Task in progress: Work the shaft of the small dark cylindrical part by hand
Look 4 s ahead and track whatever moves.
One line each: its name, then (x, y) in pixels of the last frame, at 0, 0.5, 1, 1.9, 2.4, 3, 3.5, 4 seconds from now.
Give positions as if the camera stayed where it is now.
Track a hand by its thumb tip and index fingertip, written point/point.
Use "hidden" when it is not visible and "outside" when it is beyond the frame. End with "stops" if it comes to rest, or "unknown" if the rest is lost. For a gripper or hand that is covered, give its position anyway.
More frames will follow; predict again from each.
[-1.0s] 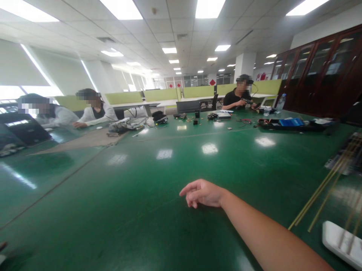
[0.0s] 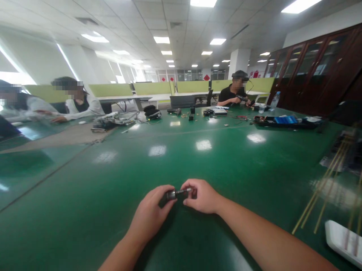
right hand: (185, 204)/(181, 194) (182, 202)/(180, 196) (182, 200)/(181, 198) (183, 202)/(184, 198) (183, 201)/(185, 198) (183, 200)/(186, 197) (185, 196)/(189, 193) (186, 195)/(190, 192)

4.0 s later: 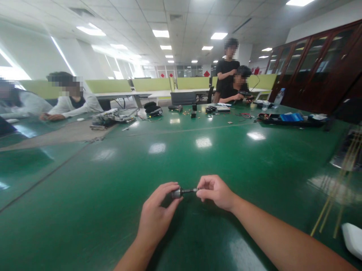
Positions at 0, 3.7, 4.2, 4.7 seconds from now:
right hand: (196, 196)/(200, 193) (203, 212)/(190, 210) (202, 211)/(189, 209) (199, 198)/(193, 193)

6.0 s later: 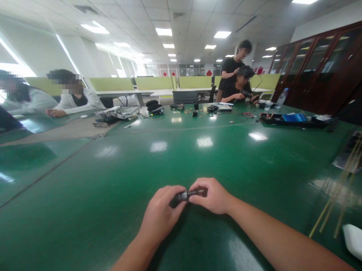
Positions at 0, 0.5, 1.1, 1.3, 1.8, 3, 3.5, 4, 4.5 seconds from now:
left hand: (183, 200)/(185, 191) (183, 199)/(186, 192) (183, 199)/(185, 192) (183, 199)/(185, 192) (183, 199)/(185, 191) (181, 198)/(183, 191) (179, 197)/(182, 191) (178, 197)/(181, 189) (175, 195)/(179, 188)

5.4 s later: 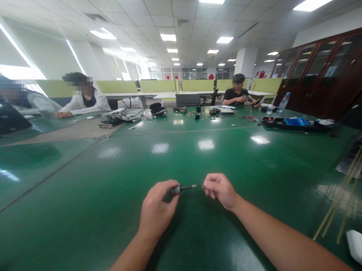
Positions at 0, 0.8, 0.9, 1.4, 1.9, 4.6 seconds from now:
small dark cylindrical part with shaft: (177, 190) (124, 224) hidden hidden hidden hidden
left hand: (176, 192)/(178, 186) (148, 224)/(138, 206) unknown
right hand: (203, 183)/(205, 189) (200, 181)/(209, 195) (200, 182)/(209, 195) (202, 174)/(205, 191) (203, 177)/(204, 193) (197, 186)/(199, 194)

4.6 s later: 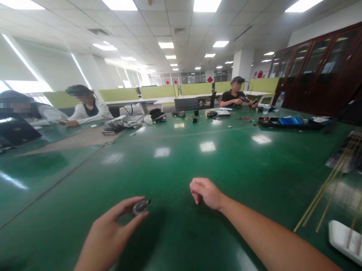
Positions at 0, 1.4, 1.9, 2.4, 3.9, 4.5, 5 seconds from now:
right hand: (190, 185)/(193, 193) (186, 201)/(186, 196) (188, 200)/(188, 197) (188, 201)/(189, 197) (188, 199)/(190, 194) (188, 197)/(191, 194) (189, 196)/(192, 193)

